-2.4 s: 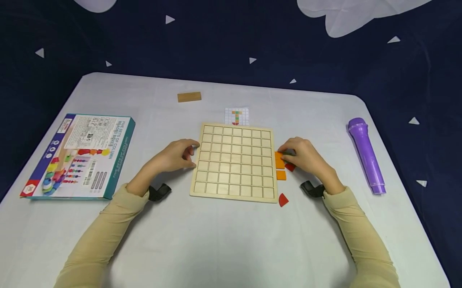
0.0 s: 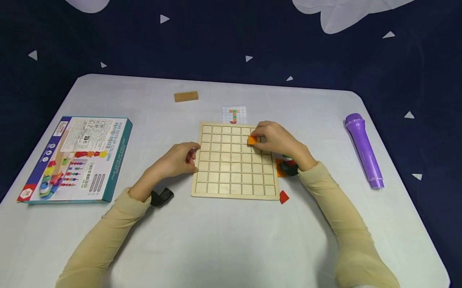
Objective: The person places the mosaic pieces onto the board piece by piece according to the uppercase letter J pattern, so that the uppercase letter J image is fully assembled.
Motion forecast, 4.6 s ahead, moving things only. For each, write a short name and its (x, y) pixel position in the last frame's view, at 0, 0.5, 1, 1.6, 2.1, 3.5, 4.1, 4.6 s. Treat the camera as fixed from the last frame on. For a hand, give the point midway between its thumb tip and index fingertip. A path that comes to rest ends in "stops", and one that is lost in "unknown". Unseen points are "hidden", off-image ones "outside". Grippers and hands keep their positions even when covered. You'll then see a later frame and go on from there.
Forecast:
orange square tile: (252, 140) (240, 139) (234, 138) (226, 139) stops
right hand: (253, 142) (242, 139) (234, 139) (226, 140) (239, 135) (291, 146) (289, 154) (288, 154)

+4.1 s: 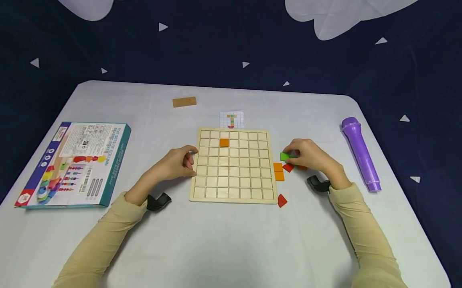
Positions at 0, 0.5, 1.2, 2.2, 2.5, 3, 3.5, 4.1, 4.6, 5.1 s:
green square tile: (284, 157) (284, 156) (282, 152) (256, 149) (248, 146) (238, 144) (236, 143) stops
right hand: (286, 157) (285, 157) (284, 153) (257, 150) (250, 147) (240, 144) (237, 144) (235, 145) (235, 141) (249, 140)

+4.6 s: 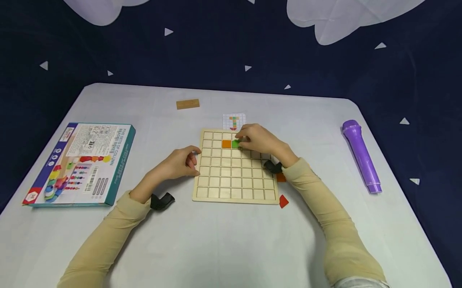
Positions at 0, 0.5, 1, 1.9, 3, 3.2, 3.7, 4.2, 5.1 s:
orange square tile: (279, 168) (279, 168) (279, 168) (279, 168) (280, 168) (280, 168) (279, 167) (281, 163) (270, 150)
right hand: (237, 142) (251, 141) (266, 146) (281, 163) (281, 168) (281, 168) (282, 169) (283, 165) (272, 151)

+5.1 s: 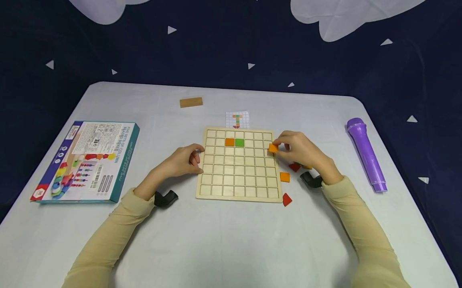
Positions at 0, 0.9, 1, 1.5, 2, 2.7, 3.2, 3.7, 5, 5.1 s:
orange square tile: (274, 148) (256, 143) (255, 143) (250, 144) stops
right hand: (276, 149) (257, 144) (256, 144) (251, 145) (250, 144) (253, 144) (267, 150) (280, 157) (285, 178) (285, 178)

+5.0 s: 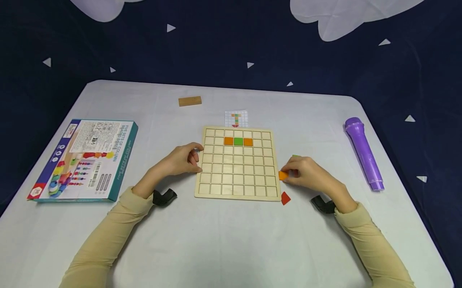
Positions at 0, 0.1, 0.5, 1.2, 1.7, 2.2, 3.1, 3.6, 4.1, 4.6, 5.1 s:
orange square tile: (283, 175) (283, 175) (284, 173) (276, 163) (262, 157) (249, 153) (241, 150) stops
right hand: (284, 177) (283, 177) (285, 175) (276, 165) (262, 160) (249, 154) (241, 153) (240, 152) (238, 152) (246, 150) (266, 151)

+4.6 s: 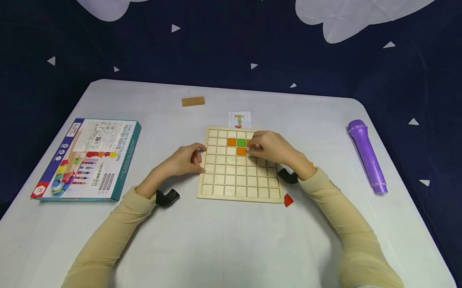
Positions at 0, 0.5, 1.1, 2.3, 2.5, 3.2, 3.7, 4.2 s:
green square tile: hidden hidden hidden (299, 160) (299, 160) (295, 157) (285, 157) (273, 159)
right hand: (249, 151) (269, 152) (288, 154) (303, 160) (302, 161) (299, 157) (288, 157) (275, 160)

